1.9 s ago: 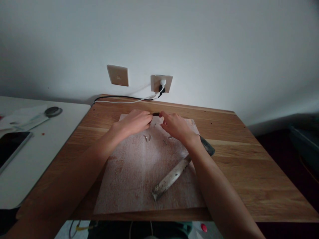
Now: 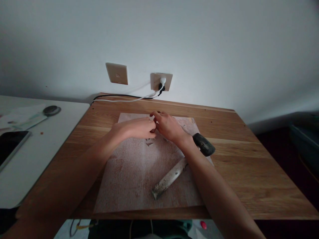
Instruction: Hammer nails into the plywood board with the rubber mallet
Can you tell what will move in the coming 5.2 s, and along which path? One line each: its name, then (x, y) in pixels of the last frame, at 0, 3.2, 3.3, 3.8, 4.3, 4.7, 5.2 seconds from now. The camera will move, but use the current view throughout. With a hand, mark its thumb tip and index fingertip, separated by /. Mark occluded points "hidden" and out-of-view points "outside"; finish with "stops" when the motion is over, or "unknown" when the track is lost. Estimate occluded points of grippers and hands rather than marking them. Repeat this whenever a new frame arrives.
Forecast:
right hand: (156, 123)/(150, 117) (172, 125)/(167, 112) (172, 124)/(168, 111) (178, 119)/(174, 107) (174, 119)/(170, 108) (172, 119)/(168, 110) (185, 115)/(182, 106)

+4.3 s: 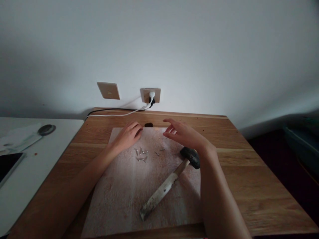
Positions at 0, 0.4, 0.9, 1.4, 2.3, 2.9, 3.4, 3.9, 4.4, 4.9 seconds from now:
plywood board: (147, 173) (147, 173) (147, 173) (147, 173) (151, 170) (148, 177) (148, 177) (148, 177) (133, 174) (97, 168)
left hand: (141, 131)/(143, 132) (139, 131)/(142, 132) (139, 131)/(142, 132) (140, 131)/(143, 131) (112, 156)/(113, 148) (104, 176)/(104, 167) (103, 177)/(104, 168) (101, 179)/(102, 171) (84, 179)/(83, 170) (40, 170)/(39, 167)
right hand: (164, 133)/(160, 122) (161, 133)/(158, 124) (174, 129)/(171, 119) (172, 128)/(170, 118) (192, 156)/(191, 144) outside (168, 222)/(161, 216) unknown

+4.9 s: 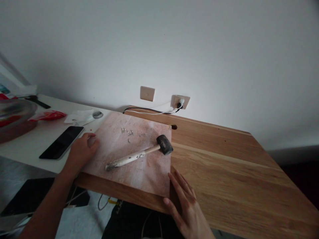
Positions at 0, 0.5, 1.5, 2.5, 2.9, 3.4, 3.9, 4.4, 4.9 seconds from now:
plywood board: (135, 148) (136, 148) (172, 164) stops
rubber mallet with wooden handle: (142, 153) (142, 153) (142, 153) (232, 183) (221, 181) (223, 181) (223, 181) (225, 180) (226, 181)
small metal nail: hidden hidden hidden hidden (190, 145) (188, 144) (189, 144) (197, 138) (196, 139)
left hand: (97, 139)/(96, 137) (100, 140)/(98, 138) (173, 163)/(175, 155) (188, 148)/(192, 149) (188, 145)/(191, 146) (188, 147)/(191, 147) (188, 147)/(192, 147) (195, 140)/(199, 141) (194, 140)/(200, 140)
right hand: (167, 197)/(169, 174) (171, 189)/(169, 172) (204, 180)/(197, 167) (222, 180)/(214, 178) (212, 178)/(210, 170) (214, 176)/(212, 172) (215, 176)/(212, 172) (216, 176)/(212, 172) (218, 177)/(213, 173)

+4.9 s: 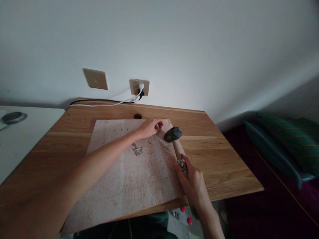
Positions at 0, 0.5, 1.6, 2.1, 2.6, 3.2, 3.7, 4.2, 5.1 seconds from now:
rubber mallet with wooden handle: (182, 165) (182, 164) (179, 146) (175, 150) (175, 149) (179, 146) stops
right hand: (177, 161)/(175, 157) (176, 161)/(176, 157) (172, 147)/(173, 146) (169, 149)/(168, 145) (168, 146)/(168, 147) (174, 139)/(178, 137) (170, 141)/(168, 133) (170, 141)/(169, 131) (171, 141)/(170, 131)

